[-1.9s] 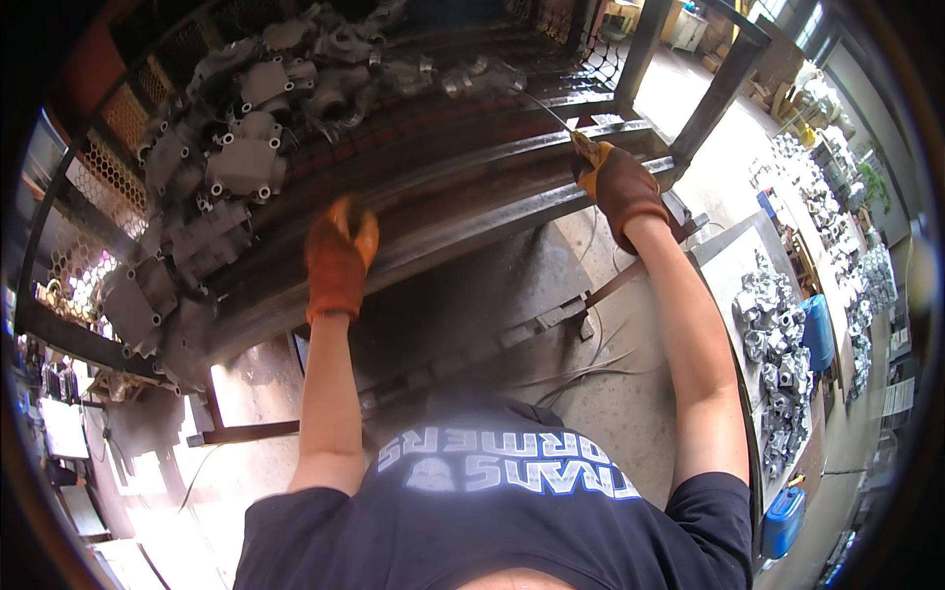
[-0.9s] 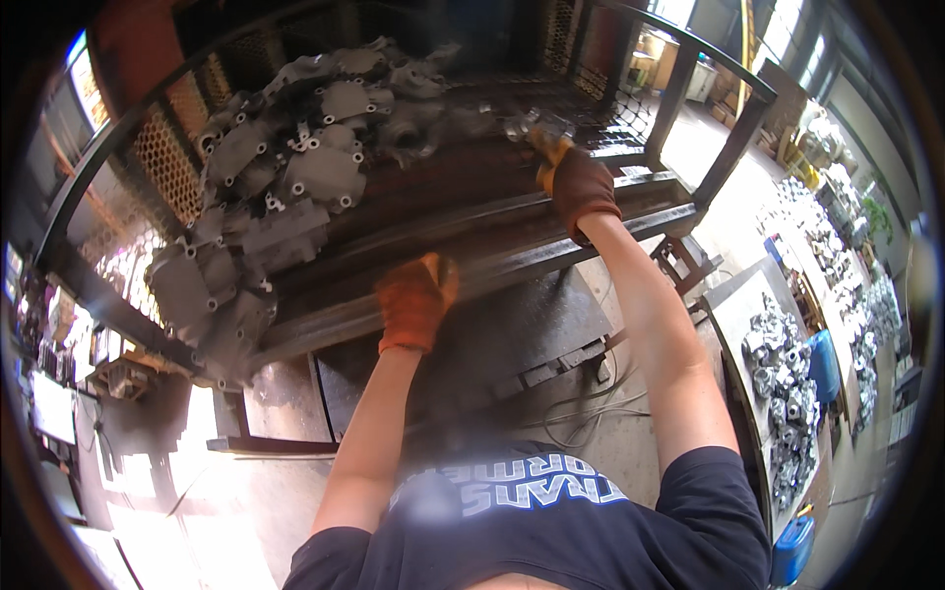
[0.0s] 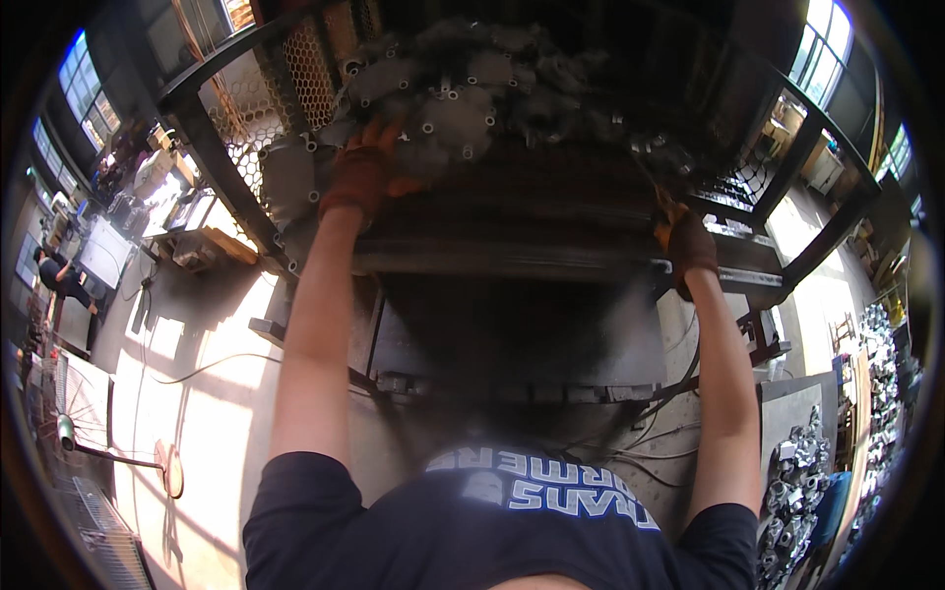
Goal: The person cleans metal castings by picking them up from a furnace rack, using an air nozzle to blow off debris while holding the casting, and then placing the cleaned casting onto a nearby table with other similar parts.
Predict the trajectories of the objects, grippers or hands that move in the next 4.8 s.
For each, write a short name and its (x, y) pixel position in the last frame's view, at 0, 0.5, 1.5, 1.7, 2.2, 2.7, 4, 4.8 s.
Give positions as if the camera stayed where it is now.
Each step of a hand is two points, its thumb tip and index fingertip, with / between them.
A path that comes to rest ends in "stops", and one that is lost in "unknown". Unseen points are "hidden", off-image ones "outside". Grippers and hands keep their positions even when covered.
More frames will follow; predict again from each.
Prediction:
air blow gun with long nozzle: (666, 204) (667, 250) (705, 353) (709, 343) (689, 239) (688, 251) (622, 336) (628, 257)
wired pair of metal castings: (413, 159) (424, 156) (596, 176) (594, 200) (601, 202) (545, 170) (526, 178) (526, 178)
left hand: (412, 178)/(403, 122) (420, 175)/(431, 139) (623, 90)/(627, 70) (622, 104)/(621, 82) (590, 193)/(565, 174) (543, 144)/(547, 115) (407, 428)/(404, 420) (324, 481)/(327, 480)
right hand: (660, 227)/(666, 200) (654, 268)/(659, 250) (689, 360)/(697, 346) (694, 353)/(705, 333) (686, 259)/(697, 239) (663, 285)/(683, 263) (591, 365)/(618, 346) (614, 274)/(638, 250)

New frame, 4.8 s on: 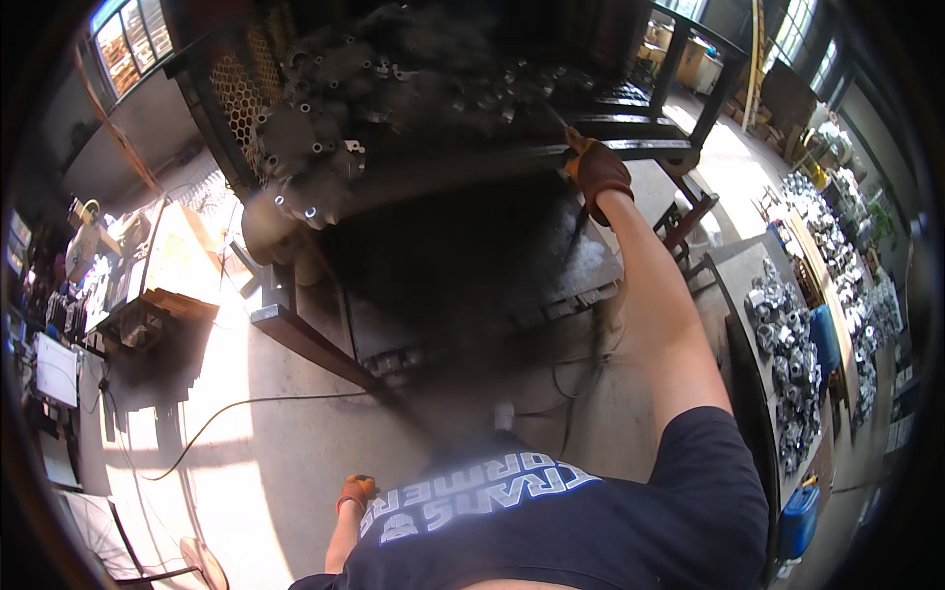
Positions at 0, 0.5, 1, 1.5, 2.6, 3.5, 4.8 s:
air blow gun with long nozzle: (574, 142) (583, 137) (598, 157) (495, 176) (425, 108) (551, 86) (589, 114)
wired pair of metal castings: (288, 133) (288, 133) (288, 133) (303, 131) (319, 122) (464, 57) hidden
left hand: (372, 480)/(374, 479) (353, 348)/(335, 338) (278, 185)/(286, 129) (277, 166)/(285, 114) (280, 115)/(269, 108) (409, 32)/(395, 12) (296, 329)/(279, 311)
right hand: (569, 155)/(579, 137) (574, 159)/(571, 131) (595, 184)/(591, 158) (494, 204)/(484, 176) (412, 115)/(417, 105) (533, 85)/(537, 86) (576, 131)/(584, 119)

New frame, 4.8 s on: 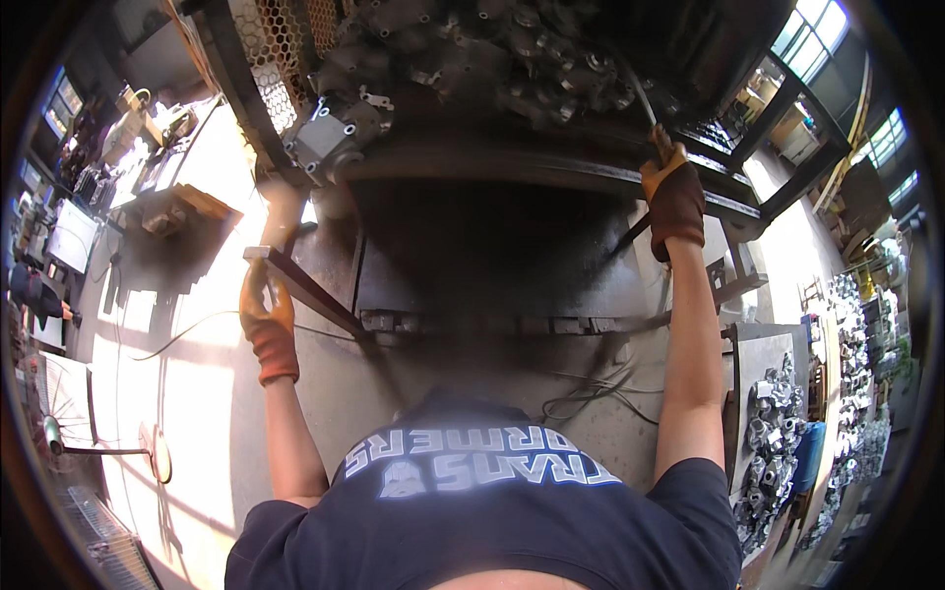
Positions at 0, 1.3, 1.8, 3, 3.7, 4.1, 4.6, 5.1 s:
air blow gun with long nozzle: (661, 145) (670, 327) (687, 382) (727, 228) (758, 216) (737, 223) (707, 224) (721, 196)
wired pair of metal castings: (337, 136) (340, 67) (588, 8) (633, 106) (659, 106) stops
left hand: (275, 281)/(262, 259) (325, 50)/(328, 22) outside (593, 57)/(580, 38) (517, 127)/(509, 109) (477, 147)/(455, 151) (482, 155)/(475, 155) (482, 156)/(474, 159)
right hand: (640, 159)/(654, 148) (647, 336)/(657, 315) (671, 389)/(682, 376) (724, 240)/(736, 230) (745, 215)/(755, 220) (716, 229)/(730, 236) (700, 225)/(716, 234) (703, 200)/(716, 209)

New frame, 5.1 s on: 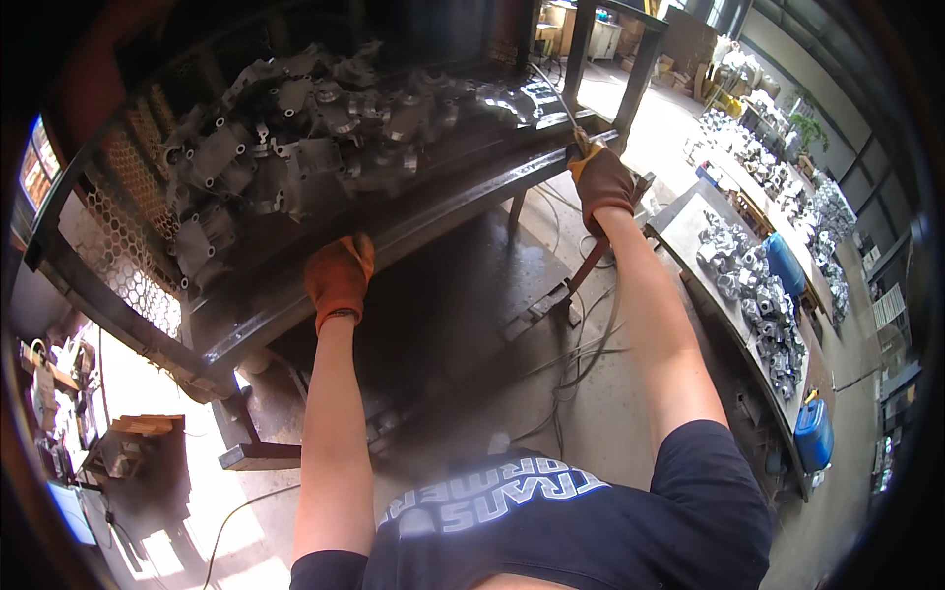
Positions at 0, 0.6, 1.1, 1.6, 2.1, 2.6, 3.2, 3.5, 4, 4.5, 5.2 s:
air blow gun with long nozzle: (582, 143) (531, 115) (519, 102) (581, 132) (621, 147) (580, 103) (562, 114) (567, 129) (594, 142) (626, 155) (648, 166)
wired pair of metal castings: (487, 100) (487, 100) (487, 100) (487, 100) (487, 100) (455, 109) (450, 105) (453, 102) (464, 100) (477, 93) (494, 105)
left hand: (360, 248)/(355, 254) (360, 243)/(350, 256) (358, 243)/(348, 252) (347, 244)/(335, 248) (380, 175)/(368, 159) (402, 88)/(380, 84) (417, 64)/(401, 57) (422, 64)/(408, 57) (442, 61)/(427, 49) (469, 75)/(475, 50) (489, 105)/(515, 79)
right hand: (569, 157)/(583, 155) (525, 117)/(534, 113) (512, 111)/(511, 97) (576, 145)/(583, 137) (612, 157)/(621, 149) (573, 123)/(568, 101) (568, 131)/(565, 116) (571, 140)/(568, 121) (595, 150)/(598, 140) (625, 167)/(627, 159) (642, 179)/(646, 172)

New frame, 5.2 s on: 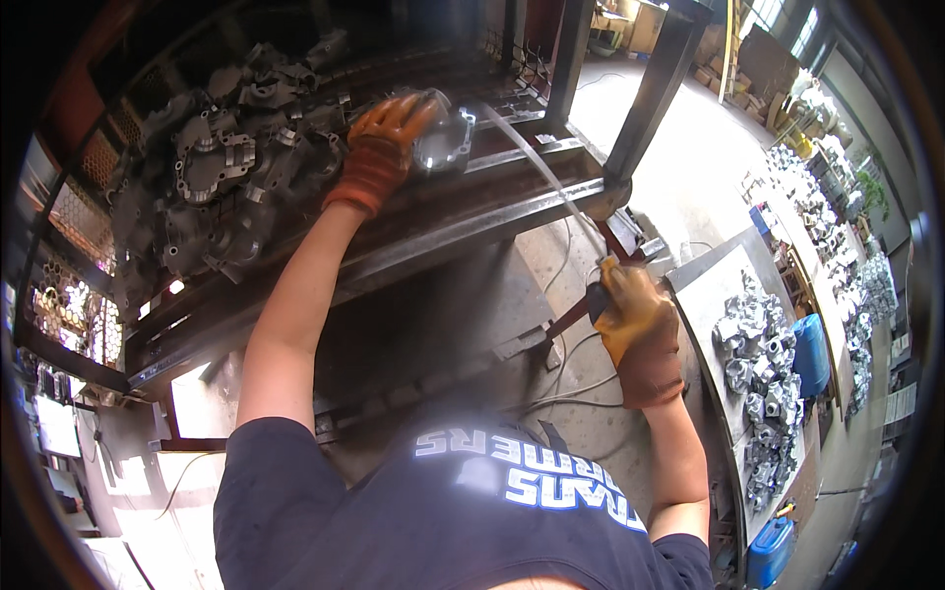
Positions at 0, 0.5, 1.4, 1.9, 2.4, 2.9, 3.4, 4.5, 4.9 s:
air blow gun with long nozzle: (611, 277) (588, 289) (595, 202) (572, 166) (523, 157) (548, 228) (619, 282) (666, 219) (717, 417)
wired pair of metal castings: (428, 130) (424, 124) (408, 109) (403, 110) (396, 112) (390, 120) (399, 120) outside (543, 24)
left hand: (402, 138)/(435, 101) (392, 132)/(406, 83) (368, 87)/(356, 44) (352, 72)/(337, 47) (345, 72)/(331, 60) (333, 101)/(321, 73) (396, 162)/(418, 130) outside outside
right hand: (589, 301)/(606, 286) (576, 309)/(595, 300) (593, 225)/(614, 208) (555, 192)/(561, 169) (494, 192)/(496, 175) (543, 237)/(557, 226) (611, 307)/(607, 283) (645, 247)/(647, 217) (707, 424)/(711, 406)

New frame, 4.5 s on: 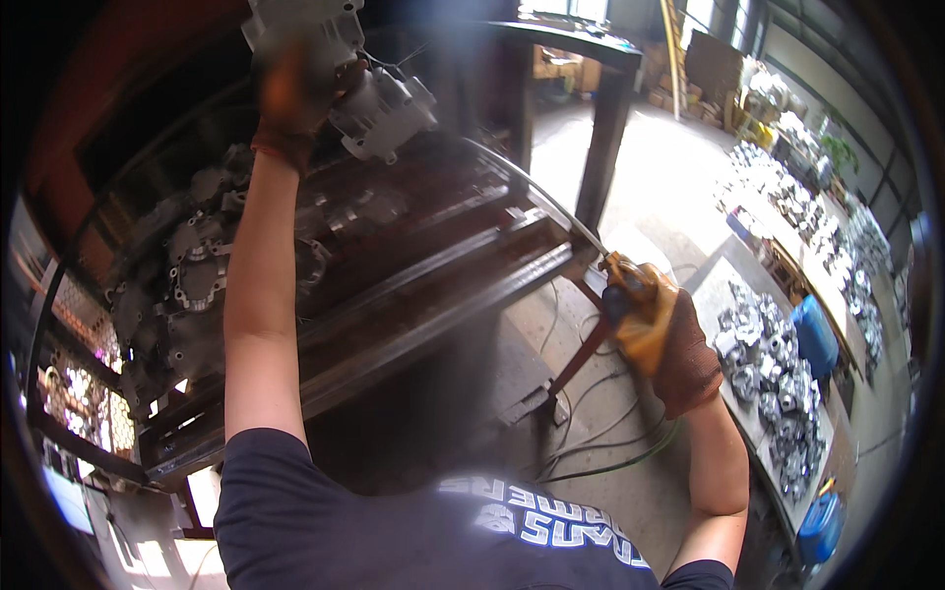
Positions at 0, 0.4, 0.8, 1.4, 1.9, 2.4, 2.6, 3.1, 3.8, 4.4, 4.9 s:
air blow gun with long nozzle: (622, 277) (708, 439) (711, 547) (728, 576) (761, 521) (792, 498) (781, 521) (800, 523) (799, 475) (813, 437) (802, 375)
wired pair of metal castings: (347, 74) (492, 111) (636, 278) (747, 369) (781, 349) (818, 348) (825, 370) (804, 400) (796, 349) (804, 322) (800, 329)
left hand: (321, 61)/(332, 36) (442, 75)/(467, 59) (624, 199)/(628, 201) (749, 283)/(754, 288) (767, 302)/(769, 310) (801, 313)/(804, 324) (810, 335)/(810, 347) (789, 352)/(795, 372) (772, 352)/(771, 352) (791, 345)/(786, 334) (755, 381)/(761, 367)
right hand: (605, 308)/(604, 279) (700, 448)/(701, 431) (693, 554)/(703, 544) outside/(730, 577) (750, 527)/(763, 525) (786, 498)/(782, 497) (775, 522)/(775, 522) (790, 522)/(793, 516) (797, 473)/(795, 472) (811, 432)/(807, 437) (801, 378)/(803, 379)

